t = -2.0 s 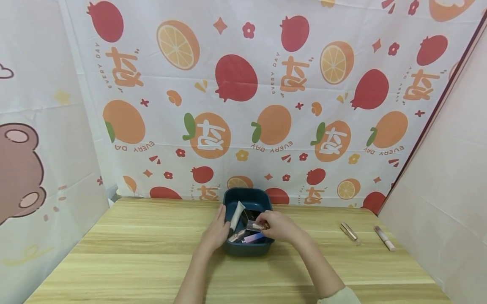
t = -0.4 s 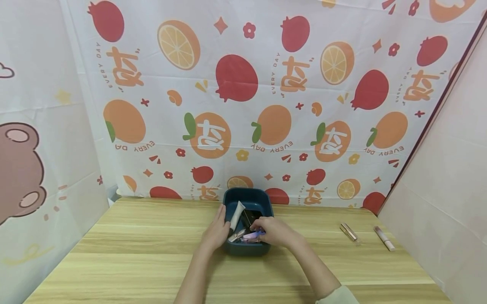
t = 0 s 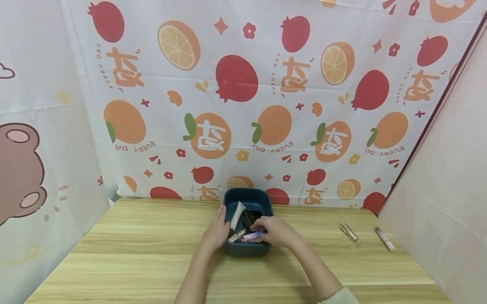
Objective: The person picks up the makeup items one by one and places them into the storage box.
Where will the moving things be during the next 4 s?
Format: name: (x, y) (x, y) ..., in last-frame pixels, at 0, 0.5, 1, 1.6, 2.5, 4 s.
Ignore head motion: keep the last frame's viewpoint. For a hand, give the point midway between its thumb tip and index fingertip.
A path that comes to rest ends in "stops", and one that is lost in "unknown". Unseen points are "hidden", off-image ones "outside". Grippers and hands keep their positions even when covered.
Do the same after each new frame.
right hand: (243, 234) (249, 231) (259, 227) (271, 224) (291, 218) (317, 220)

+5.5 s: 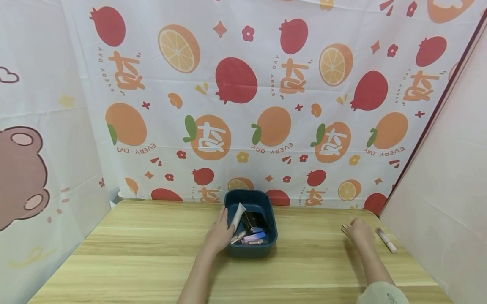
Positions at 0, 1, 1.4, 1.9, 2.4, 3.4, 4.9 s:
gold lipstick tube: (349, 232) (348, 232) (346, 230) (340, 227) (336, 227) (326, 221) (312, 214)
right hand: (338, 230) (338, 235) (334, 233) (329, 231) (326, 231) (317, 227) (303, 221)

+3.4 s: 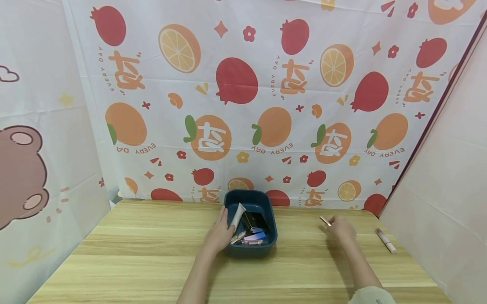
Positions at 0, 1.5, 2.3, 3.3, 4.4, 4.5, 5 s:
gold lipstick tube: (326, 222) (312, 215) (305, 213) (296, 210) (283, 209) (282, 209) (277, 207)
right hand: (317, 228) (303, 222) (296, 220) (288, 216) (274, 215) (273, 215) (267, 214)

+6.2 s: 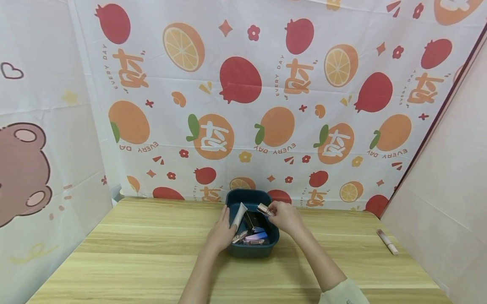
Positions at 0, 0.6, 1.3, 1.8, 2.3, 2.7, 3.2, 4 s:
gold lipstick tube: (265, 209) (259, 218) (252, 225) (251, 231) (253, 233) stops
right hand: (256, 215) (251, 222) (245, 229) (244, 234) (245, 232) (246, 230) (249, 225) (262, 218)

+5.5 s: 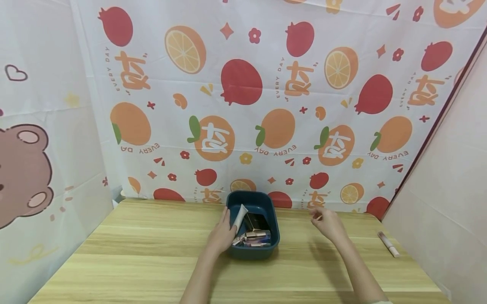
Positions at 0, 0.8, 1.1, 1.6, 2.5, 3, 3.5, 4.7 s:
right hand: (299, 218) (308, 222) (314, 223) (324, 225) (345, 230) (360, 233) (371, 235) (381, 249)

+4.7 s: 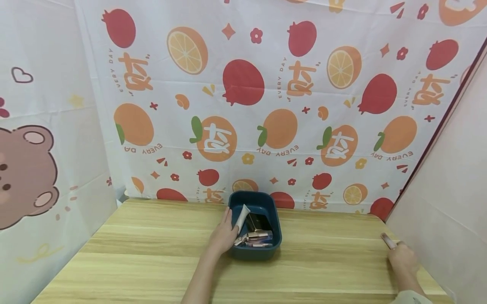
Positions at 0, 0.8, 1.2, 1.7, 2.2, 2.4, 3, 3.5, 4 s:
pale pink concealer tube: (391, 244) (390, 244) (389, 243) (389, 243) (386, 241) (384, 240) (380, 238) (375, 234) (369, 231)
right hand: (385, 250) (383, 252) (383, 249) (383, 250) (380, 246) (379, 245) (375, 241) (370, 238) (364, 235)

